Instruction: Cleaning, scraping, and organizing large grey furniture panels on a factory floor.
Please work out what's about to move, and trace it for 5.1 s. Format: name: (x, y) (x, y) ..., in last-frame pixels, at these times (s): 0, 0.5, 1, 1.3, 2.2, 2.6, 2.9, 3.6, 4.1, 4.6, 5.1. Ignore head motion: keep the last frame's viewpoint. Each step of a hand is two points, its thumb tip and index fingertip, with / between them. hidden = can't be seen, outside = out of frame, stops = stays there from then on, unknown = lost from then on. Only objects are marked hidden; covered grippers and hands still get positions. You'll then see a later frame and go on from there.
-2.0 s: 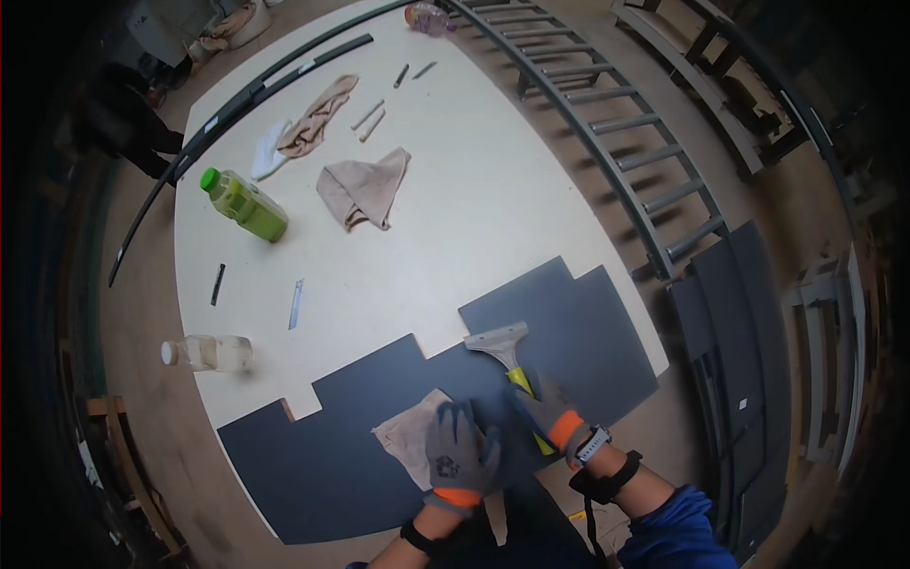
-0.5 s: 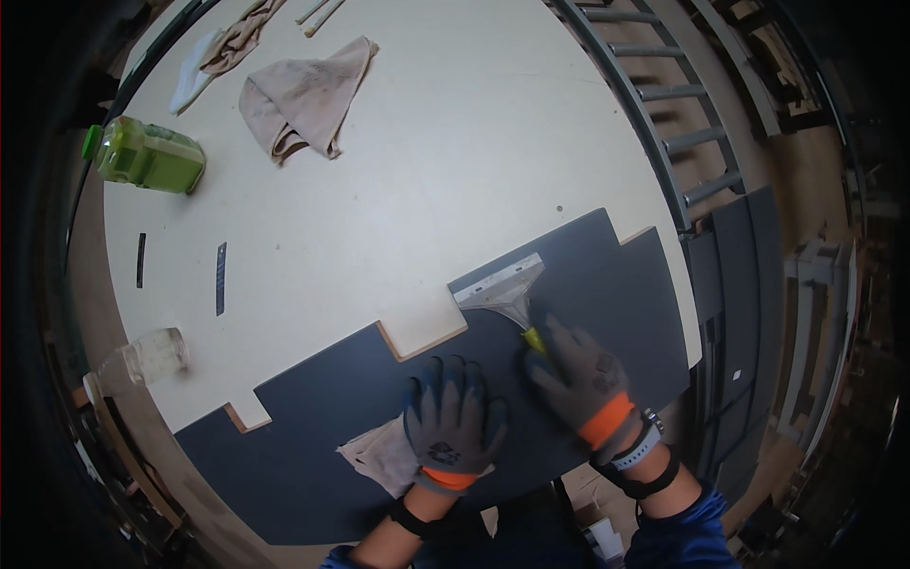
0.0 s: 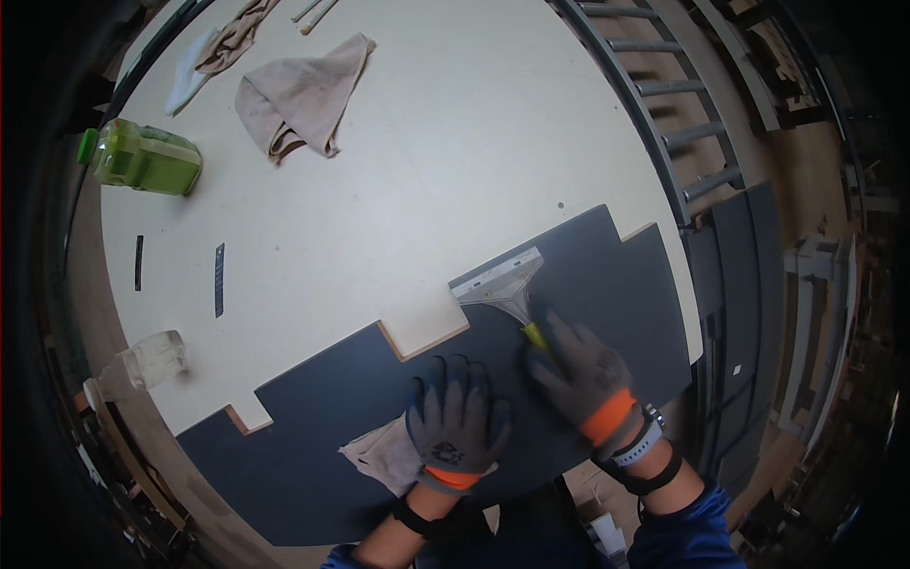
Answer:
yellow-handled scraper: (532, 331) (542, 336) (535, 335) (449, 502) (346, 452) (339, 439) (337, 436) (337, 434) (330, 419) (319, 492) (363, 551)
left hand: (498, 408)/(477, 369) (497, 409)/(476, 370) (475, 412)/(459, 377) (367, 496)/(321, 455) (265, 469)/(222, 436) (327, 465)/(285, 421) (324, 465)/(288, 425) (326, 468)/(288, 424) (321, 463)/(287, 422) (196, 403)/(203, 388) (245, 510)/(269, 496)
right hand: (536, 364)/(549, 311) (544, 367)/(560, 311) (531, 369)/(554, 310) (458, 532)/(453, 489) (344, 471)/(351, 423) (338, 459)/(350, 414) (337, 457)/(346, 413) (338, 456)/(346, 411) (331, 442)/(343, 394) (321, 514)/(322, 469) (361, 568)/(372, 535)

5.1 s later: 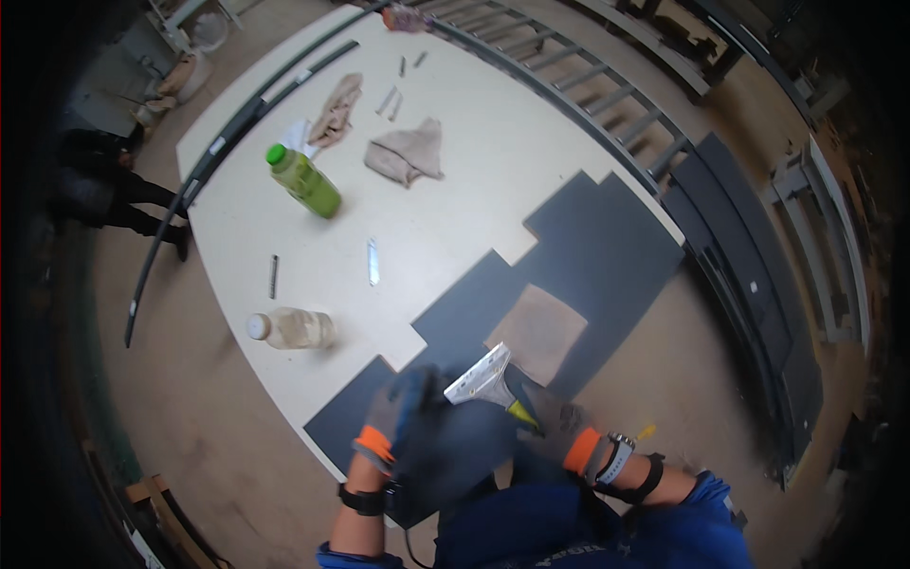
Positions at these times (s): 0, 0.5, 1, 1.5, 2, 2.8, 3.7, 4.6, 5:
yellow-handled scraper: (516, 408) (489, 350) (464, 244) (416, 234) stops
folded square beige cloth: (536, 333) (536, 333) (536, 333) (536, 333) (525, 336) (435, 504) (424, 518) (511, 431) (524, 384)
left hand: (422, 377)/(435, 376) (403, 365)/(398, 355) outside (479, 474)/(489, 469) (481, 461)/(488, 458) (429, 530)/(422, 516) (407, 531)/(419, 504) (393, 521)/(408, 506) (394, 519)/(406, 504)
right hand: (518, 430)/(521, 381) (508, 380)/(480, 319) (476, 254)/(455, 229) (436, 263)/(418, 226) (543, 372)/(515, 330) (467, 515)/(431, 510) (457, 531)/(427, 523) (522, 455)/(501, 430) (528, 413)/(524, 394)

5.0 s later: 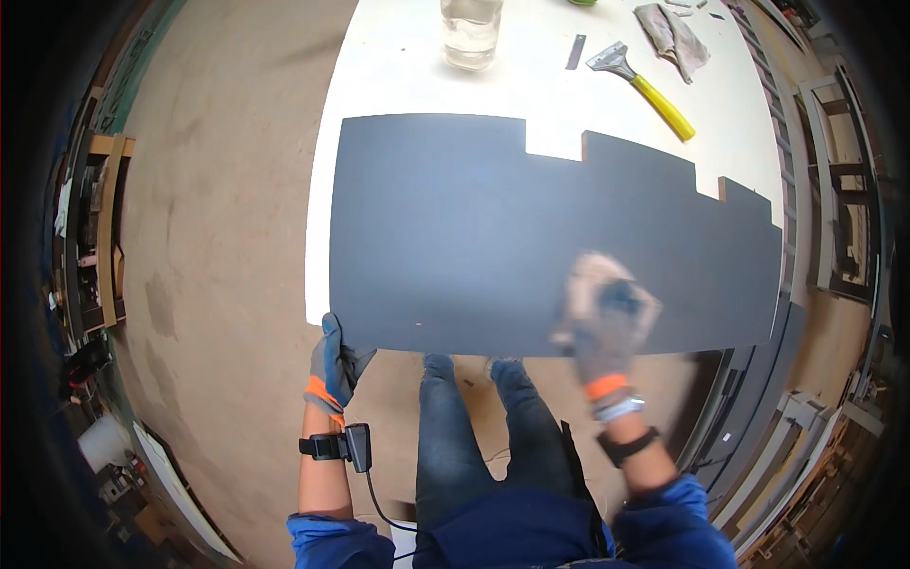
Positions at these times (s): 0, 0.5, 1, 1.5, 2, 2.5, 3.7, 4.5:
folded square beige cloth: (606, 303) (397, 421) (395, 357) (400, 364) (605, 325) (661, 345) (721, 256) (784, 185)
left hand: (330, 317)/(357, 312) (292, 344)/(320, 349) (321, 317)/(364, 328) (331, 324)/(344, 325) (563, 285)/(571, 232) (580, 285)/(585, 232) (550, 302)/(549, 236) (582, 287)/(563, 228)
right hand: (576, 333)/(588, 313) (420, 446)/(413, 432) (388, 387)/(386, 360) (412, 379)/(408, 350) (588, 347)/(595, 319) (642, 363)/(655, 340) (714, 265)/(715, 241) (780, 189)/(786, 171)

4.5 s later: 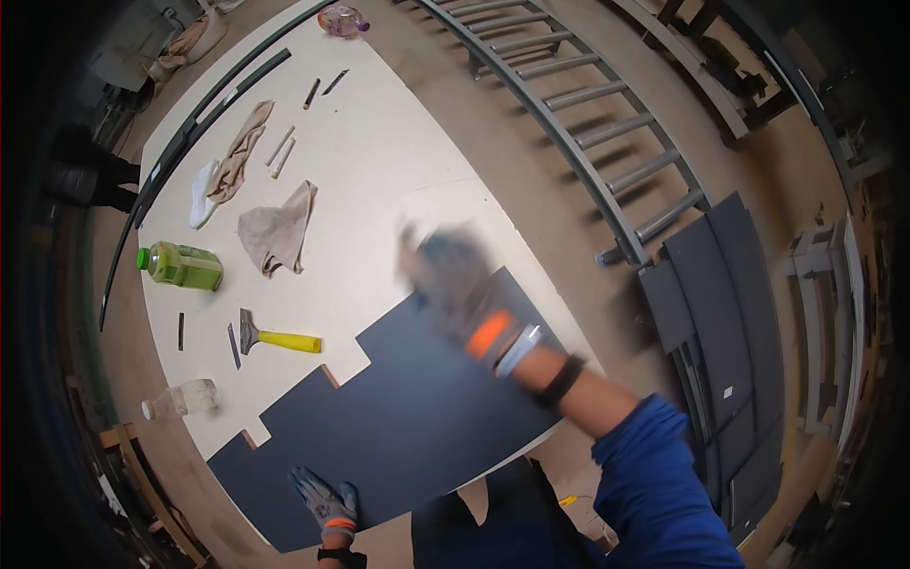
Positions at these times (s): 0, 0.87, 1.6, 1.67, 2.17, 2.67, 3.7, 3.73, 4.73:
folded square beige cloth: (434, 263) (312, 304) stops
wide silver blade: (233, 346) (233, 339) (212, 428) (208, 419) (159, 417) hidden hidden hidden (474, 240)
left hand: (343, 488)/(300, 470) (245, 355)/(240, 354) (209, 434)/(186, 431) (209, 429)/(203, 428) (169, 440)/(180, 437) (151, 339)/(146, 324) (164, 380)/(163, 378) (158, 385)/(157, 383) (440, 329)/(427, 308)
right hand: (420, 289)/(411, 255) (294, 382)/(297, 344) (271, 432)/(263, 415) (268, 433)/(262, 417) (222, 445)/(218, 419) (220, 351)/(228, 355) (372, 389)/(372, 375) (383, 384)/(383, 371) (495, 246)/(484, 245)

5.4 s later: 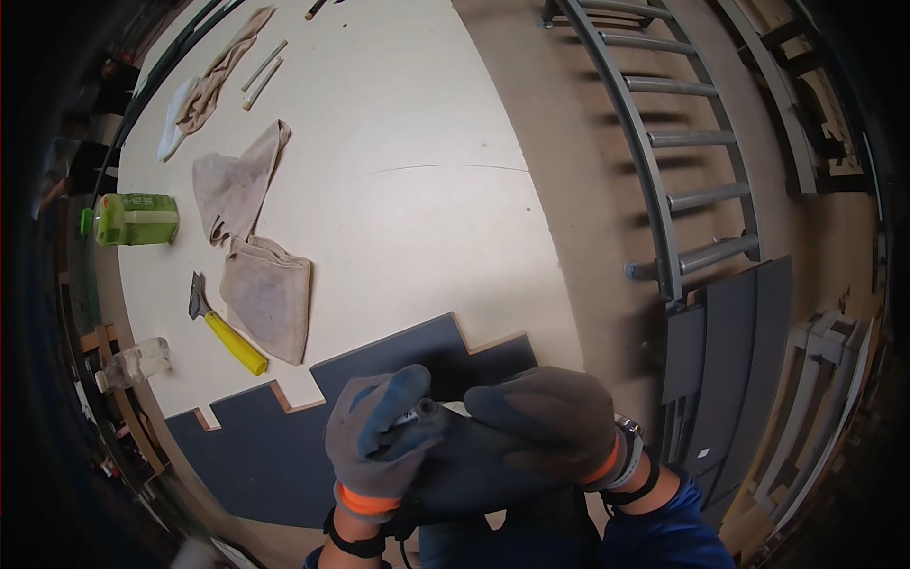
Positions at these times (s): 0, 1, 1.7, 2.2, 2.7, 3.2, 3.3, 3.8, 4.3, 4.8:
wide silver blade: (462, 408) (521, 284) (513, 290) (516, 286) (512, 287) (511, 288) (513, 287) (576, 284) (584, 314) (551, 329)
slim dark metal utility knife: (408, 415) (397, 407) (396, 397) (397, 393) (395, 391) (394, 390) (393, 390) (391, 390) (396, 389) (395, 383)
left hand: (443, 419)/(418, 372) (413, 395)/(402, 372) (424, 391)/(411, 375) (415, 388)/(406, 370) (426, 391)/(410, 371) (418, 386)/(408, 368) stops
right hand: (486, 450)/(484, 398) (503, 287)/(491, 287) (486, 292)/(479, 302) (489, 287)/(481, 299) (489, 294)/(483, 301) (485, 289)/(479, 302) (486, 288)/(480, 300) (561, 279)/(540, 291) (574, 300)/(552, 314) (522, 338)/(511, 346)

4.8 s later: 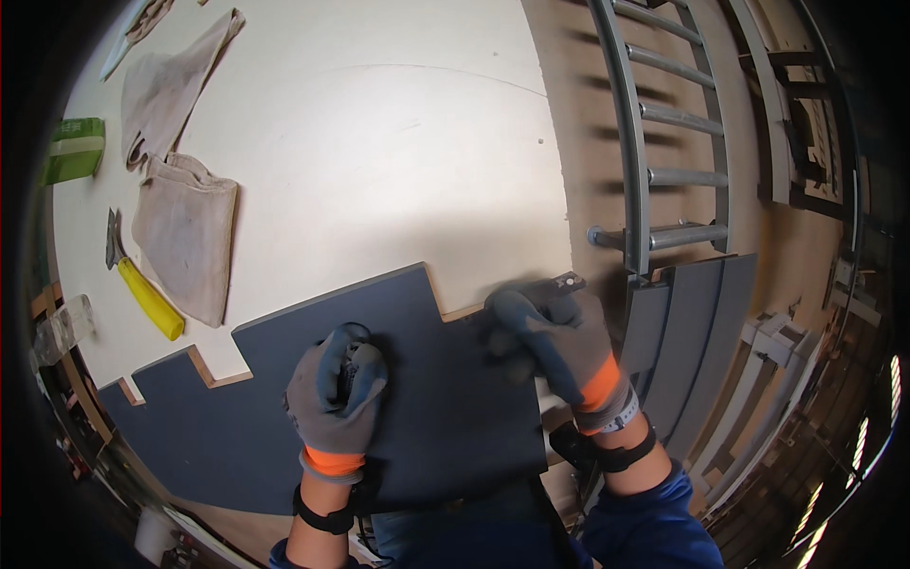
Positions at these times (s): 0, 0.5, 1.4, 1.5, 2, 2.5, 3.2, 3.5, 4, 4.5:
large grey notched panel: (313, 413) (313, 413) (313, 413) (313, 413) (313, 413) (313, 413) (306, 478) (325, 547) outside outside
wide silver blade: (537, 293) (526, 288) hidden hidden hidden (111, 295) stops
slim dark metal utility knife: (346, 373) (332, 376) outside outside (64, 414) (46, 290) stops
left hand: (368, 363)/(352, 335) (378, 357)/(355, 331) (173, 442)/(208, 424) (159, 440)/(194, 430) (127, 361)/(150, 340) (126, 315)/(90, 276) (254, 475)/(193, 437) (306, 554)/(272, 537) outside outside
right hand: (514, 304)/(494, 311) (511, 296)/(491, 304) (262, 497)/(210, 452) (244, 487)/(200, 435) (190, 466)/(158, 407) (435, 510)/(438, 506) (417, 498)/(392, 477) (413, 556)/(391, 534) outside/(379, 544) (361, 530)/(335, 524)

